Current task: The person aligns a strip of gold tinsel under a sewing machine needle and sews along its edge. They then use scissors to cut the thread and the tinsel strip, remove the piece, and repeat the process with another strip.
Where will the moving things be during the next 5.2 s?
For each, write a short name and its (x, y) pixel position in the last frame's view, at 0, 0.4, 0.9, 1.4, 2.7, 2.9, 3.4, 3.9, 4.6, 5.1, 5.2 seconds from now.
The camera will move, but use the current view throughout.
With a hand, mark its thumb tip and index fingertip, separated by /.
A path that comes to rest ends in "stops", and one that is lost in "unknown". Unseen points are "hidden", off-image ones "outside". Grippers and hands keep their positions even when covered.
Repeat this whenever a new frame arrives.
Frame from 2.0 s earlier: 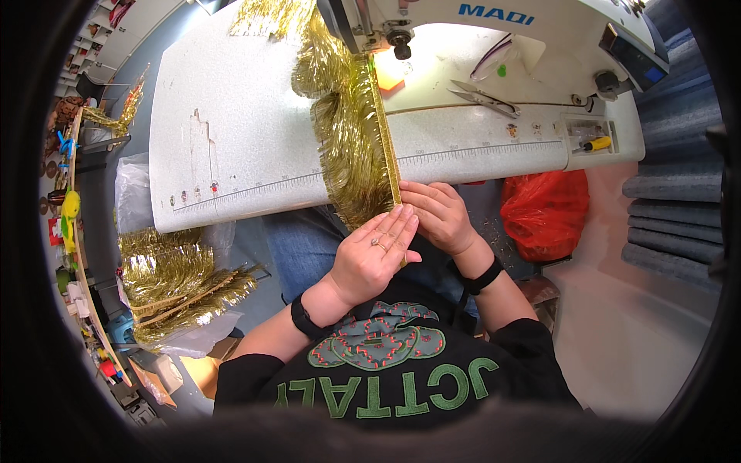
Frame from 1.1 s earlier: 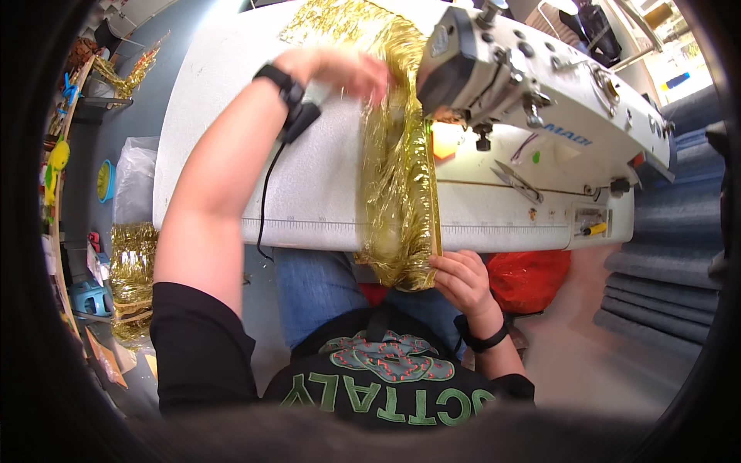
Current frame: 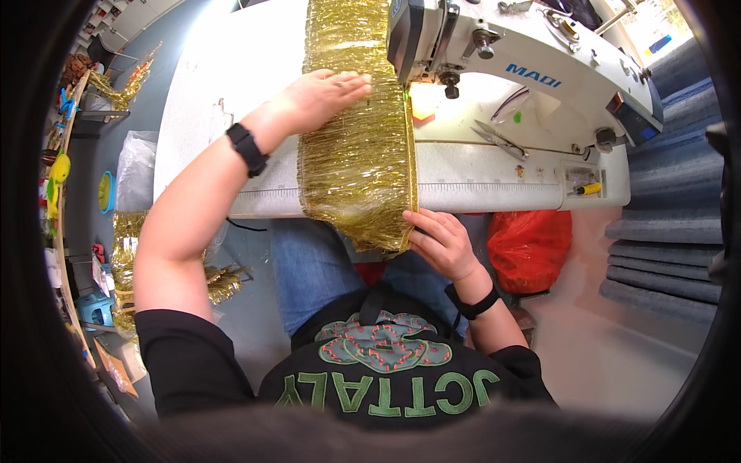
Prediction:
left hand: (329, 98)/(365, 83) (264, 95)/(272, 85) (394, 211)/(415, 188) (414, 272)/(428, 237) (420, 270)/(428, 232) stops

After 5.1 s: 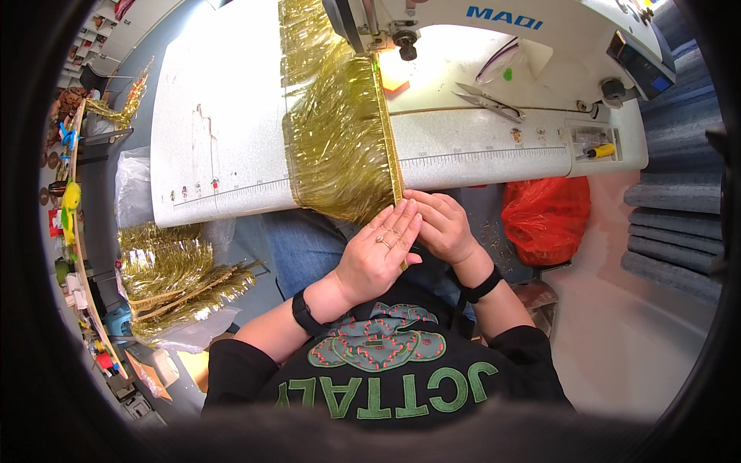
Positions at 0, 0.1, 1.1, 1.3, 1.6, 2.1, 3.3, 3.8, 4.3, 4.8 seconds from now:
left hand: (414, 255)/(419, 214) (414, 254)/(419, 214) (414, 254)/(420, 213) (416, 255)/(419, 213) (415, 254)/(419, 212) (417, 254)/(419, 212) (414, 253)/(419, 211) (414, 248)/(418, 207) (410, 225)/(412, 180) (411, 226)/(416, 187)
right hand: (411, 226)/(408, 212) (411, 226)/(408, 212) (411, 223)/(410, 210) (411, 223)/(410, 210) (411, 223)/(410, 210) (411, 222)/(410, 209) (411, 220)/(410, 207) (412, 213)/(409, 201) (408, 190)/(403, 182) (412, 204)/(405, 197)

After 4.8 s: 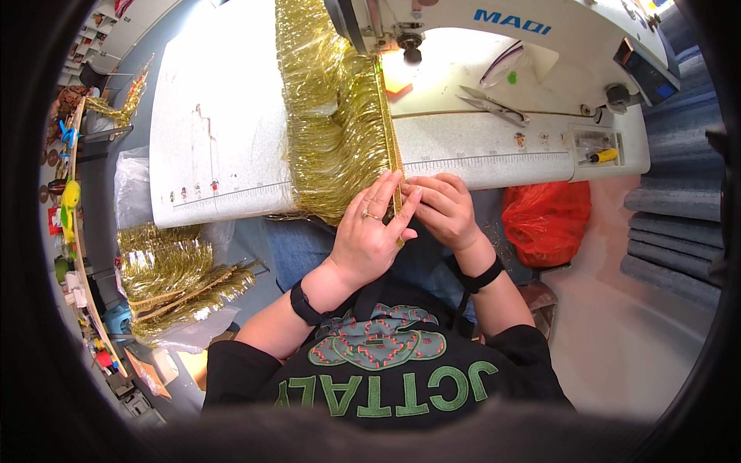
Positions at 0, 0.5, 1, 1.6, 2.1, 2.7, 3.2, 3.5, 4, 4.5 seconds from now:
gold tinsel fringe strip: (338, 116) (339, 115) (340, 114) (331, 100) (321, 73) (319, 61) (320, 62) (319, 61) (319, 59) (319, 52)
left hand: (412, 229)/(418, 191) (414, 228)/(420, 187) (407, 211)/(408, 174) (393, 163)/(401, 128) (393, 123)/(389, 95) (389, 132)/(385, 106) (390, 134)/(388, 108) (392, 136)/(390, 110) (397, 139)/(391, 110) (397, 130)/(389, 104)
right hand: (413, 208)/(407, 201) (414, 214)/(407, 205) (412, 209)/(405, 197) (405, 167)/(399, 149) (402, 132)/(389, 109) (400, 138)/(388, 117) (402, 138)/(390, 120) (403, 138)/(392, 122) (429, 127)/(417, 120) (436, 105)/(431, 91)

